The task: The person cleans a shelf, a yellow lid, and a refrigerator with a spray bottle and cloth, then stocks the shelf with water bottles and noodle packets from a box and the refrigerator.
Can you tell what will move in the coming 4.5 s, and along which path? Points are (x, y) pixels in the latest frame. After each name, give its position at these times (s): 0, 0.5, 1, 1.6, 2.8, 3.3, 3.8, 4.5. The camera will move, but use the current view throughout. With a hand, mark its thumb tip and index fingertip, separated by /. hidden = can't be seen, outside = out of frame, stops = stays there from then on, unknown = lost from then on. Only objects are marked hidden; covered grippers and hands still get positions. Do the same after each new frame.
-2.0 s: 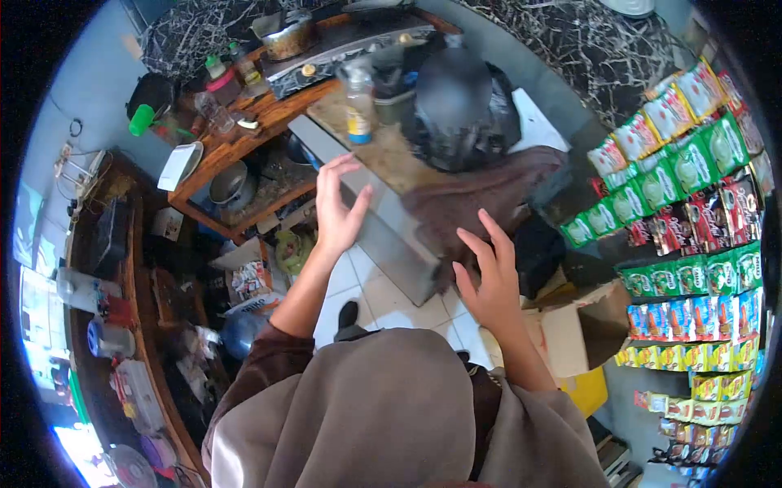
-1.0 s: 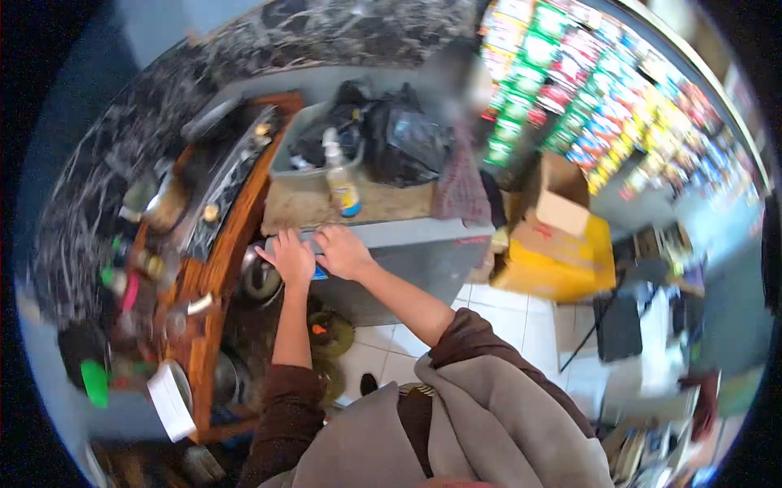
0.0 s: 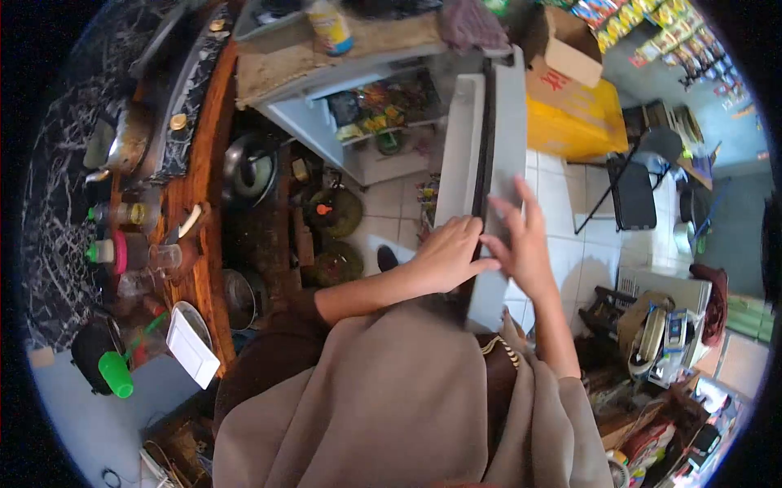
grey refrigerator door: (479, 183) (543, 173) (553, 159) (553, 159) (553, 159) (544, 175) (470, 170) (396, 149)
dark green Aceh noodle packet: hidden hidden hidden hidden (468, 172) (506, 135) (477, 139) (278, 149)
dark green Aceh noodle packet: hidden hidden hidden hidden (621, 230) (644, 203) (541, 226) (420, 150)
left hand: (491, 263)/(476, 234) (469, 233)/(477, 212) (458, 211)/(460, 195) (487, 169)/(490, 153) (450, 165)/(453, 141) (498, 132)/(529, 147) (463, 141)/(509, 135) (229, 143)/(306, 109)
right hand: (488, 235)/(498, 200) (623, 209)/(640, 190) (574, 216)/(586, 207) (541, 226)/(549, 231) (634, 247)/(635, 230) (659, 204)/(654, 192) (566, 220)/(542, 204) (453, 131)/(423, 127)

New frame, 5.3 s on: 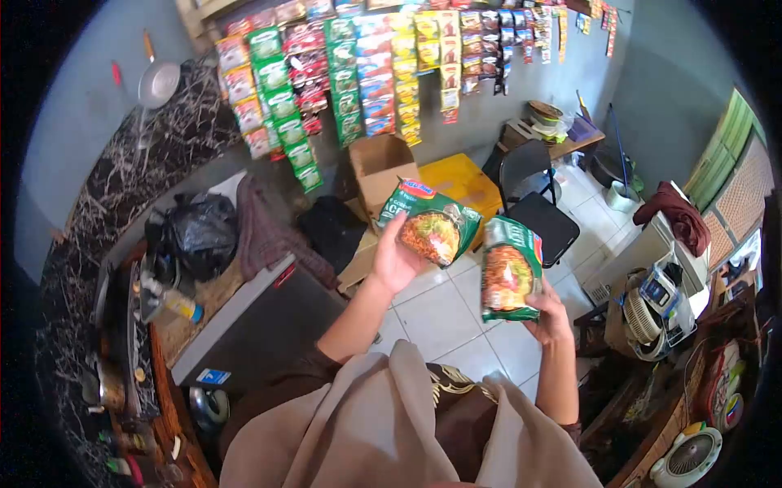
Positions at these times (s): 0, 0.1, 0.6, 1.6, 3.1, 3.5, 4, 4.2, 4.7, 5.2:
grey refrigerator door: (263, 335) (263, 335) (263, 335) (263, 335) (263, 335) (263, 335) (263, 335) (263, 335) (248, 343) (272, 366)
dark green Aceh noodle packet: (429, 223) (444, 199) (339, 53) hidden hidden hidden hidden hidden hidden hidden
dark green Aceh noodle packet: (511, 270) (518, 243) (370, 62) outside outside outside hidden hidden hidden hidden
left hand: (402, 216)/(425, 210) (416, 184)/(440, 180) (325, 79)/(338, 68) outside outside (320, 142)/(309, 136) (225, 281)/(210, 282) (187, 345)/(178, 342) (186, 356)/(181, 356) (230, 407)/(219, 402)
right hand: (529, 294)/(517, 260) (530, 271)/(534, 220) (388, 43)/(387, 36) outside outside (337, 124)/(326, 114) (280, 231)/(264, 230) (223, 335)/(209, 334) (195, 358)/(189, 350) (234, 403)/(221, 399)

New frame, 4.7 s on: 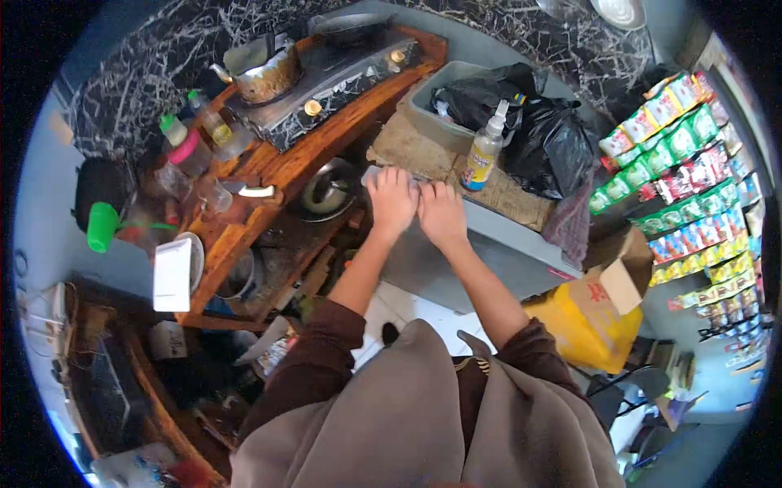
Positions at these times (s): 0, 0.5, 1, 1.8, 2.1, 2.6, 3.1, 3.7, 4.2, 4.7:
grey refrigerator door: (470, 254) (463, 296) (503, 343) (556, 349) (563, 357) (563, 357) (563, 357) (563, 357) (540, 357) (498, 343)
green and yellow Soto noodle packet: hidden hidden hidden hidden hidden (440, 234) (445, 233) (458, 282) (504, 352) (479, 343)
green and yellow Soto noodle packet: hidden hidden hidden hidden hidden (462, 239) (463, 246) (504, 351) (603, 410) (552, 410)
left hand: (413, 184)/(407, 175) (404, 281)/(400, 264) (474, 413)/(473, 398) (443, 323)/(447, 309) (405, 303)/(406, 293) (438, 241)/(437, 240) (441, 242)/(440, 235) (437, 269)/(436, 271) (472, 337)/(486, 326) (432, 359)/(458, 339)
right hand: (422, 199)/(426, 186) (416, 289)/(413, 273) (477, 422)/(478, 405) (603, 403)/(623, 407) (495, 363)/(504, 354) (459, 246)/(454, 249) (471, 247)/(470, 249) (512, 376)/(518, 380) (605, 433)/(604, 431) (559, 438)/(561, 416)

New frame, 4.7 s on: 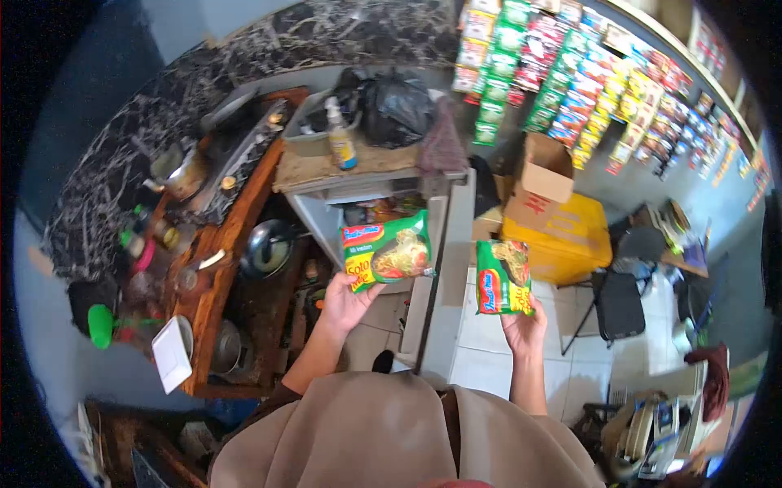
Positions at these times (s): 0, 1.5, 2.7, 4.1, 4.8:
grey refrigerator door: (446, 274) (391, 186) stops
green and yellow Soto noodle packet: (386, 250) (604, 147) outside hidden hidden
green and yellow Soto noodle packet: (503, 277) (640, 186) outside outside outside
left hand: (353, 276)/(369, 256) (586, 146)/(595, 142) outside outside (566, 143)/(558, 136)
right hand: (530, 295)/(518, 279) (647, 192)/(646, 187) outside outside (608, 139)/(605, 129)

